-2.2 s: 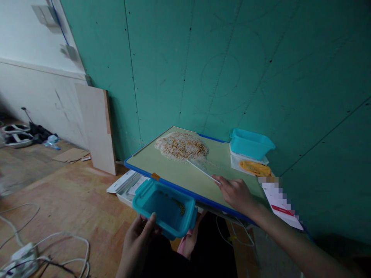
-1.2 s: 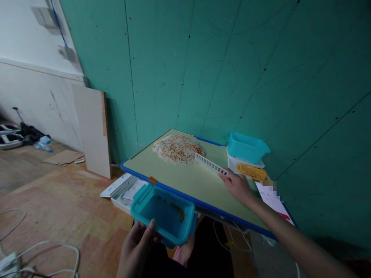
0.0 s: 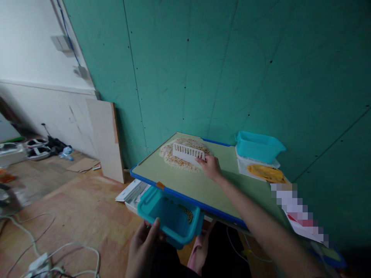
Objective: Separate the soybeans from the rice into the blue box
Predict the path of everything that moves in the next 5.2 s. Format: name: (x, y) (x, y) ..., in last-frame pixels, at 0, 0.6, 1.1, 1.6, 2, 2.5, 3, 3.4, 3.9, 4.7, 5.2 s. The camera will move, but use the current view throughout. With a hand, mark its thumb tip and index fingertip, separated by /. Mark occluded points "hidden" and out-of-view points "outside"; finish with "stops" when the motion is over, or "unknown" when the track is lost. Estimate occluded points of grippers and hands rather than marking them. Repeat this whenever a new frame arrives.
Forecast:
white slotted plastic scraper: (189, 155) (189, 154) (184, 158) (177, 156) (180, 157) (181, 158) (181, 157) (181, 157) (183, 157) (187, 156) (187, 157)
left hand: (160, 221)/(161, 229) (169, 225)/(166, 230) (164, 225)/(164, 231) (163, 222)/(162, 227) (162, 225)/(163, 230) (160, 226)/(161, 230) stops
right hand: (196, 158)/(199, 163) (197, 158)/(200, 163) (194, 162)/(193, 162) (186, 158)/(186, 158) (189, 160)/(188, 159) (190, 160)/(189, 161) (189, 160)/(190, 162) (190, 160)/(190, 161) (191, 160)/(192, 161) (196, 159)/(197, 162) (196, 159)/(196, 159)

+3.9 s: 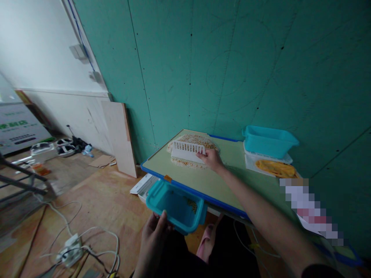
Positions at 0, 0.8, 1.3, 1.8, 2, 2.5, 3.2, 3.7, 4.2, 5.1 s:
teal plastic box with latch flaps: (176, 205) (175, 205) (175, 205) (175, 205) (176, 206) (175, 205) (175, 206) (172, 205) (170, 204) (168, 203)
white slotted plastic scraper: (188, 152) (192, 151) (192, 152) (191, 153) (192, 152) (187, 152) (184, 153) (183, 152) (181, 154) (178, 156)
left hand: (167, 213)/(168, 215) (167, 213)/(167, 217) (166, 213)/(167, 216) (166, 212)/(167, 218) (167, 213)/(167, 216) (167, 212)/(168, 216) (164, 213)/(166, 217) (161, 212)/(163, 217) (160, 212)/(162, 215) (158, 212)/(158, 218)
right hand: (197, 155)/(197, 156) (201, 154)/(202, 157) (201, 154)/(201, 155) (199, 155)/(199, 156) (200, 155)/(200, 155) (195, 155)/(195, 156) (193, 156)/(194, 158) (191, 155)/(192, 156) (189, 157)/(191, 159) (186, 158)/(188, 160)

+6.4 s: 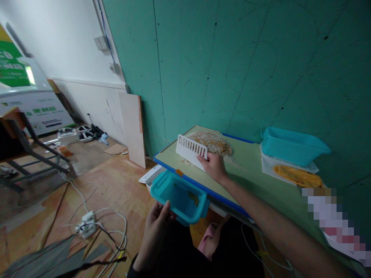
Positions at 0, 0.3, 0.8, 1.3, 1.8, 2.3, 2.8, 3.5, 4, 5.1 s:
white slotted plastic scraper: (191, 151) (190, 151) (188, 149) (185, 152) (183, 154) (183, 153) (180, 156) (179, 157) stops
right hand: (198, 156)/(199, 159) (197, 157)/(198, 160) (195, 155)/(195, 157) (193, 157)/(193, 159) (191, 159)/(192, 162) (191, 159)/(192, 160) (190, 160)/(190, 162) (189, 162)/(188, 162) (189, 162)/(188, 163) (191, 163)/(191, 164)

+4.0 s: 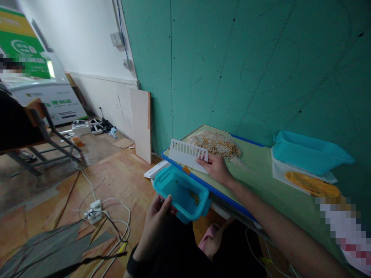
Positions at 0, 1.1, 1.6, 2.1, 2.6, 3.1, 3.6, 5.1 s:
teal plastic box with latch flaps: (181, 192) (183, 193) (185, 194) (185, 194) (186, 194) (186, 195) (190, 198) (191, 198)
white slotted plastic scraper: (188, 155) (189, 157) (190, 158) (190, 159) (195, 154) (190, 159) (205, 147) (199, 151)
left hand: (171, 197)/(171, 203) (172, 198)/(173, 203) (174, 199)/(174, 205) (175, 199)/(175, 204) (175, 199)/(176, 203) (175, 199)/(176, 204) (179, 201)/(179, 207) (180, 202)/(181, 208)
right hand: (198, 161)/(197, 161) (200, 161)/(199, 163) (199, 162)/(199, 162) (199, 163)/(198, 164) (203, 162)/(202, 165) (199, 167)/(199, 169) (213, 152)/(214, 153) (207, 155)/(207, 155)

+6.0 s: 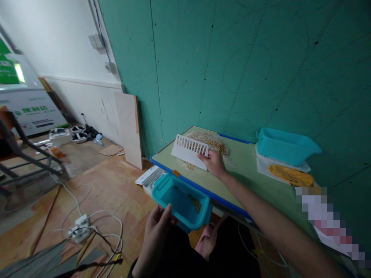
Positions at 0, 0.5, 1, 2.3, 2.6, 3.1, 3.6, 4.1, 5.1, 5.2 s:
teal plastic box with latch flaps: (181, 201) (181, 201) (181, 201) (182, 201) (181, 201) (182, 201) (184, 203) (187, 205) stops
white slotted plastic scraper: (190, 151) (188, 153) (192, 152) (186, 155) (185, 156) (184, 157) (184, 157) (184, 156) (219, 165) (225, 170)
left hand: (171, 206)/(172, 212) (171, 206)/(172, 211) (171, 206)/(172, 212) (171, 206)/(172, 212) (172, 206)/(173, 211) (172, 207)/(174, 212) (174, 207)/(174, 213) (176, 209)/(177, 214) (179, 211)/(180, 218) (178, 211)/(179, 218)
right hand: (198, 155)/(198, 154) (197, 156)/(197, 155) (202, 153)/(203, 152) (195, 158)/(195, 156) (194, 159)/(194, 156) (193, 160)/(193, 158) (192, 160)/(192, 159) (193, 160)/(194, 159) (228, 171)/(228, 170) (235, 179)/(235, 178)

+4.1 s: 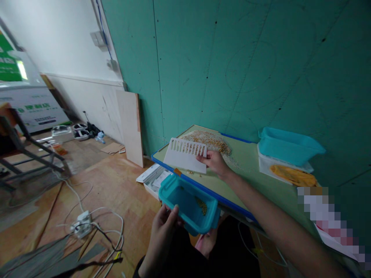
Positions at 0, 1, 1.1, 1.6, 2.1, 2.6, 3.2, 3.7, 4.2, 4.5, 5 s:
teal plastic box with latch flaps: (188, 204) (191, 205) (190, 204) (185, 202) (181, 200) stops
white slotted plastic scraper: (185, 155) (221, 164) (227, 170) (221, 187) (216, 177) (212, 177) (212, 162) (210, 164) (210, 164) (207, 165) (207, 165)
right hand: (195, 158)/(195, 158) (230, 170)/(230, 169) (237, 179)/(236, 178) (233, 197)/(231, 196) (226, 189)/(226, 189) (223, 185)/(223, 186) (221, 168)/(221, 168) (220, 170)/(220, 170) (219, 170)/(219, 169) (217, 170)/(217, 170) (216, 170)/(216, 168)

